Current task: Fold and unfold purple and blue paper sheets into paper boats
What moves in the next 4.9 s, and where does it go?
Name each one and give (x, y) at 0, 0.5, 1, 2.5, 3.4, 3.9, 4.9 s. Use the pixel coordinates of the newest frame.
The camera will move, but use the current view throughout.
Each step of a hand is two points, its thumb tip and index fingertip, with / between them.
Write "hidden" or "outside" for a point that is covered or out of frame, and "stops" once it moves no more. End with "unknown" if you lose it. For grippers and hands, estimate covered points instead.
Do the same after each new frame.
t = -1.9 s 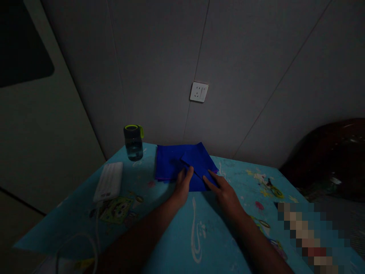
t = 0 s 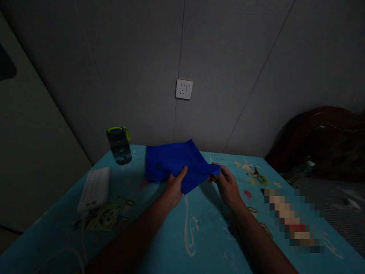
left hand: (187, 166)/(183, 161) (188, 170)/(183, 162) (184, 168)/(180, 163) (187, 169)/(181, 164) (188, 169)/(179, 162) (191, 172)/(182, 163) (191, 172)/(184, 165)
right hand: (216, 170)/(211, 166) (216, 172)/(216, 176) (216, 173)/(208, 171) (218, 170)/(214, 170) (217, 172)/(213, 169) (219, 171)/(220, 173) (218, 169)/(213, 178)

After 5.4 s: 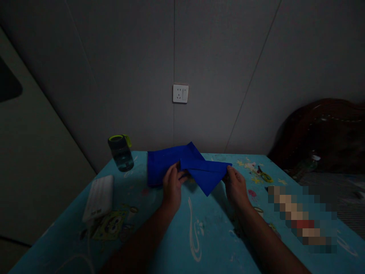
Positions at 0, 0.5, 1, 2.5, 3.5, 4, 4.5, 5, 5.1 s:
folded blue paper sheet: (206, 174) (219, 180) (221, 181) (221, 182) (222, 183) (219, 183) (224, 184) (221, 179) (209, 174)
left hand: (175, 167)/(180, 162) (195, 182)/(198, 176) (188, 183)/(201, 177) (200, 187)/(206, 179) (208, 196)/(210, 186) (202, 189)/(206, 187) (209, 204)/(211, 195) (201, 190)/(201, 179) (196, 183)/(196, 180)
right hand: (227, 165)/(224, 173) (234, 163)/(233, 172) (233, 164)/(234, 172) (231, 164)/(228, 164) (229, 164)/(227, 164) (229, 165)/(226, 164) (229, 166)/(227, 161) (231, 167)/(226, 167) (231, 168)/(224, 168)

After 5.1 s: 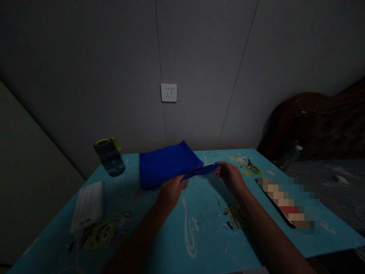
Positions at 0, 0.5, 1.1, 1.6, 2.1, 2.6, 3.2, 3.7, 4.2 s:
folded blue paper sheet: (201, 171) (194, 164) (189, 161) (193, 164) (190, 165) (186, 162) (195, 161) (199, 163) (194, 166)
left hand: (188, 181)/(188, 178) (178, 167)/(180, 177) (171, 165)/(173, 160) (182, 177)/(185, 165) (189, 177)/(192, 176) (192, 180)/(194, 173) (195, 182)/(195, 172) (193, 182)/(190, 169) (188, 175)/(190, 178)
right hand: (221, 163)/(216, 164) (213, 168)/(210, 165) (212, 167)/(210, 158) (217, 166)/(215, 161) (196, 184)/(194, 175) (195, 187)/(188, 175) (198, 178)/(197, 165) (199, 174)/(194, 175) unknown

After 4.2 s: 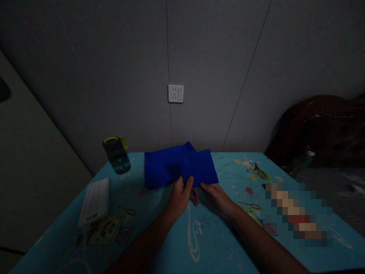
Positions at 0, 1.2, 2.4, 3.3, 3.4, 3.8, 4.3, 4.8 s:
folded blue paper sheet: (199, 168) (211, 183) (196, 169) (200, 169) (200, 172) (202, 178) stops
left hand: (194, 176)/(195, 180) (202, 187)/(202, 193) (189, 173)/(193, 181) (192, 177)/(182, 162) (192, 178)/(177, 160) (192, 180)/(193, 177) (190, 177)/(190, 171) (192, 179)/(190, 181)

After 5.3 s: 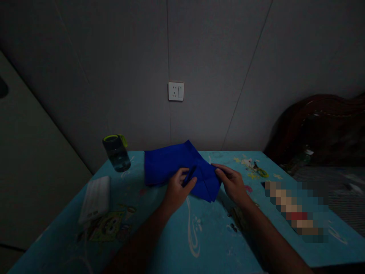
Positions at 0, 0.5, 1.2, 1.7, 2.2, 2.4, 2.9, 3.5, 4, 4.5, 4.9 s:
folded blue paper sheet: (203, 180) (197, 183) (197, 182) (198, 191) (204, 182) (204, 179) (203, 181) (198, 179) (194, 177) (198, 184) (198, 184)
left hand: (196, 178)/(192, 173) (191, 173)/(191, 173) (186, 170)/(189, 169) (196, 178)/(201, 182) (203, 185)/(203, 188) (207, 188)/(206, 189) (200, 180)/(199, 179) (197, 179)/(190, 176) (198, 179)/(194, 170) (197, 182)/(197, 176) (200, 183)/(196, 178)
right hand: (215, 171)/(210, 166) (205, 176)/(200, 168) (203, 186)/(197, 183) (204, 191)/(200, 185) (204, 178)/(209, 171) (207, 174)/(205, 172) (207, 174)/(203, 178) (203, 180)/(199, 172) (205, 181)/(196, 176) (202, 183)/(193, 179) (203, 179)/(199, 184)

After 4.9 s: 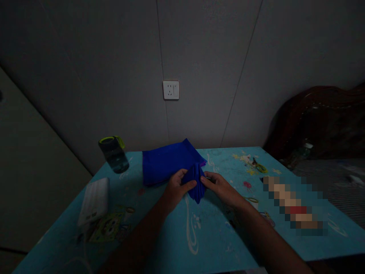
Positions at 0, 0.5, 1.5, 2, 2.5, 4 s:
folded blue paper sheet: (195, 182) (196, 178) (194, 188) (195, 188) (201, 190) (210, 181)
left hand: (197, 181)/(193, 176) (197, 181)/(188, 174) (190, 173)/(187, 178) (192, 176)/(195, 177) (202, 185)/(198, 181) (200, 185)/(195, 180)
right hand: (199, 177)/(196, 182) (200, 177)/(205, 177) (196, 180)/(192, 175) (196, 190)/(193, 185) (198, 179)/(198, 184) (234, 163)/(227, 168)

